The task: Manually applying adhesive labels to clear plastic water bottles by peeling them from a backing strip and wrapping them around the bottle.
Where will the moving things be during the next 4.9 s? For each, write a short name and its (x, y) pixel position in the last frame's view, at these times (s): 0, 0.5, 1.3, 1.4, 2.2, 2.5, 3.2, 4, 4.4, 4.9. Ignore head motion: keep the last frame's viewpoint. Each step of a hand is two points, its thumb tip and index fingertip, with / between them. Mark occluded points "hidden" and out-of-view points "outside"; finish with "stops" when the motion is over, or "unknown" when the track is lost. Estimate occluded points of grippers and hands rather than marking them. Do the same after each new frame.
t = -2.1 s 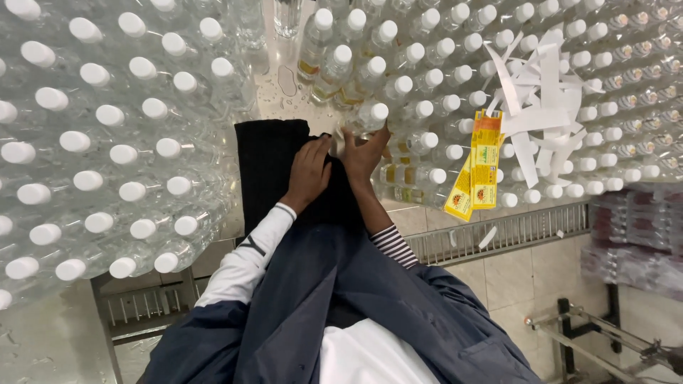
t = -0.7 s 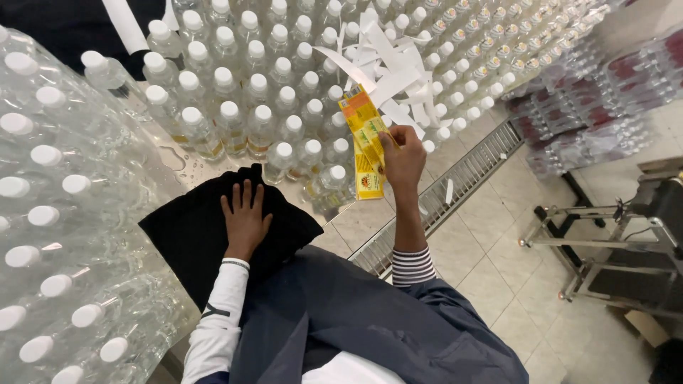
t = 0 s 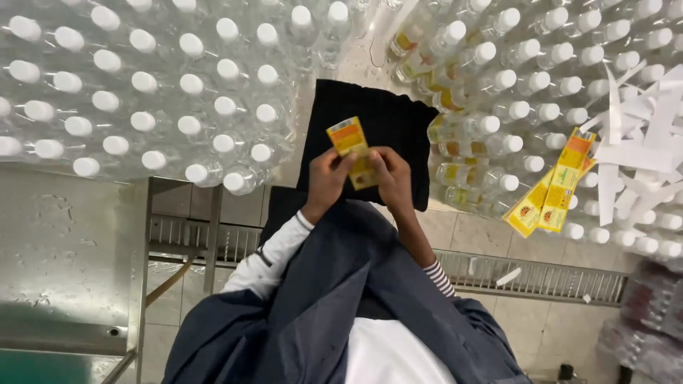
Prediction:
clear white-capped water bottle: (361, 17) (355, 50) (335, 127) (336, 127) (370, 135) (369, 142) stops
yellow adhesive label: (352, 153) (304, 189) (328, 202) (327, 199) (344, 199) (359, 183) (365, 140) (343, 138) (338, 125) (388, 174)
left hand: (356, 154)/(356, 151) (302, 194)/(306, 193) (334, 202)/(330, 205) (333, 201)/(331, 204) (345, 196)/(342, 191) (350, 181)/(355, 190) (368, 185)/(366, 184) (371, 177)/(368, 176) (372, 181)/(369, 176) (373, 205)/(365, 206)
right hand: (372, 152)/(369, 152) (332, 57)/(365, 32) (289, 170)/(292, 149) (303, 167)/(306, 142) (354, 167)/(398, 139) (390, 174)/(378, 189) (392, 161)/(409, 148) (369, 180)/(370, 172) (374, 183)/(370, 173) (467, 179)/(450, 177)

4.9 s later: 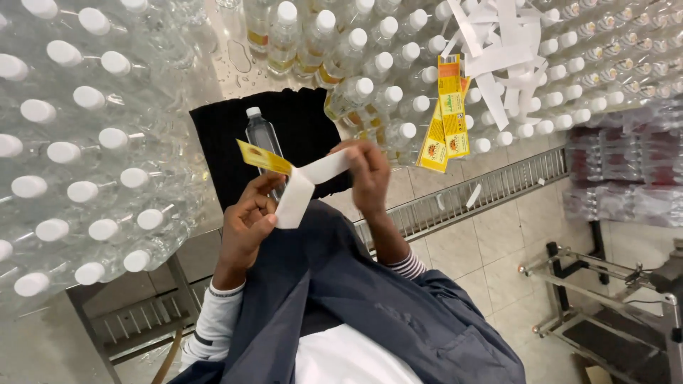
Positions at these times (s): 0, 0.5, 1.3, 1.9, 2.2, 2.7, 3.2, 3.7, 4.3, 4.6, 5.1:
yellow adhesive label: (284, 176) (286, 170) (291, 159) (340, 152) (380, 161) (468, 188) (496, 155) (298, 150) (276, 172) (279, 164) (276, 177)
white backing strip: (326, 166) (513, 27) (494, 56) (494, 56) (494, 56) hidden hidden hidden hidden hidden hidden
left hand: (277, 215)/(273, 218) (271, 189)/(280, 185) (285, 187)/(279, 171) (303, 190)/(305, 182) (344, 185)/(345, 182) (405, 4)/(399, 33) (479, 141)/(513, 68) (292, 140)/(288, 143) (278, 182)/(266, 177) (248, 186)/(220, 145) (259, 188)/(253, 188)
right hand: (352, 147)/(339, 151) (527, 29)/(576, 21) (294, 174)/(292, 180) (312, 185)/(309, 187) (351, 186)/(347, 186) (481, 244)/(477, 244) (487, 200)/(464, 195) (420, 145)/(372, 136) (295, 154)/(296, 133) (323, 148)/(325, 147) (307, 169)/(309, 169)

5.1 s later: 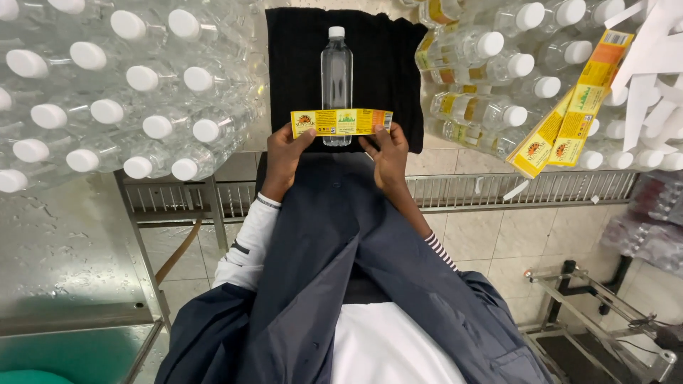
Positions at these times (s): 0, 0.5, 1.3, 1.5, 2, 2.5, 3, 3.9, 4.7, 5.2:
clear white-capped water bottle: (337, 85) (337, 85) (337, 85) (337, 85) (337, 85) (337, 85) (338, 86) (354, 115) (321, 144) (338, 117)
yellow adhesive label: (341, 122) (340, 122) (339, 121) (339, 121) (337, 120) (326, 119) (326, 120) (349, 165) (368, 183) (377, 160)
left hand: (321, 129)/(313, 125) (314, 128)/(312, 126) (314, 126)/(311, 123) (314, 127)/(311, 125) (314, 126)/(310, 124) (312, 125)/(311, 122) (303, 125)/(304, 122) (357, 125)/(350, 67) (265, 156)/(356, 134) (291, 81)/(328, 52)
right hand: (377, 124)/(378, 124) (375, 125)/(375, 124) (374, 124)/(374, 122) (374, 124)/(374, 122) (377, 124)/(374, 126) (338, 102)/(328, 109) (324, 70)/(352, 51) (340, 112)/(369, 60) (332, 199)/(364, 136) (352, 178)/(388, 123)

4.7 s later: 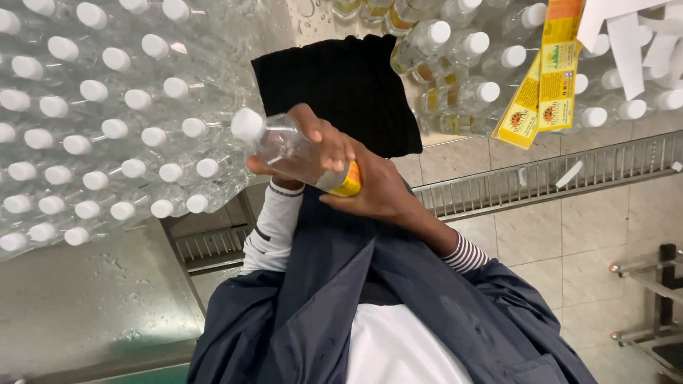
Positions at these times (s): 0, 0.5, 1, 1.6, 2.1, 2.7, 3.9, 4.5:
clear white-capped water bottle: (297, 154) (305, 126) (316, 136) (389, 126) (434, 99) (430, 90) stops
yellow adhesive label: (344, 179) (345, 155) (357, 165) hidden hidden hidden (410, 95) (410, 95)
yellow adhesive label: (559, 62) (559, 62) (559, 62) (559, 62) (559, 62) (559, 62) (397, 147) (242, 246)
left hand: (242, 171)/(315, 136) (253, 105)/(283, 75) (282, 133)/(309, 89) (411, 139)/(388, 87) (449, 109)/(446, 67) (386, 133)/(389, 110) (365, 193)/(363, 169) (229, 249)/(236, 242)
right hand: (322, 203)/(338, 139) (329, 178)/(350, 121) (342, 169)/(342, 131) (397, 154)/(403, 134) (430, 109)/(423, 103) (410, 141)/(410, 127) (397, 173)/(405, 165) (234, 175)/(238, 143)

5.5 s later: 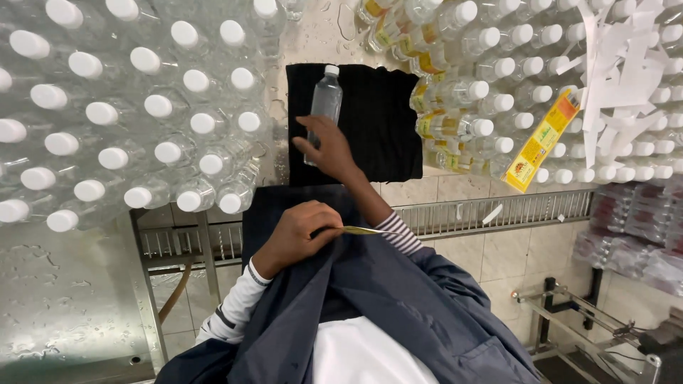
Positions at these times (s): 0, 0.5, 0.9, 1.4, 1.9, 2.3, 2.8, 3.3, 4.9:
clear white-capped water bottle: (323, 113) (404, 124) (361, 125) (379, 131) stops
yellow adhesive label: (361, 230) (382, 186) (351, 190) (382, 134) (349, 111) (329, 108) (334, 130) (337, 111) (383, 147)
left hand: (346, 230)/(342, 229) (370, 196)/(366, 198) (359, 171)/(353, 165) (354, 142)/(355, 118) (352, 148)/(350, 146) (363, 154)/(361, 160) (383, 172)/(377, 153) (368, 164)/(366, 163) (368, 173)/(367, 172)
right hand: (292, 140)/(297, 118) (374, 145)/(422, 118) (347, 151)/(373, 115) (385, 142)/(378, 142) (388, 140)/(409, 122) (357, 167)/(368, 147) (370, 158)/(378, 146) (366, 172)/(371, 155) unknown

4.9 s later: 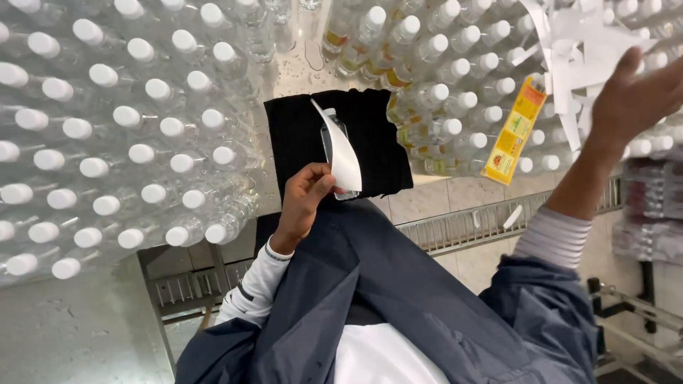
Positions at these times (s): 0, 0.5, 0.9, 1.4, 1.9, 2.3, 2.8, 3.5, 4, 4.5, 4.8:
yellow adhesive label: (340, 151) (318, 135) (312, 136) (324, 134) (348, 173) (329, 149) (338, 146) (381, 143) (493, 213) (468, 213) (434, 172)
left hand: (332, 178)/(334, 179) (330, 176)/(330, 173) (325, 178)/(327, 180) (330, 179)/(333, 181) (323, 187)/(324, 191) (327, 178)/(329, 176) (340, 171)/(334, 171) (349, 178)/(351, 171) (431, 67)/(433, 84) unknown

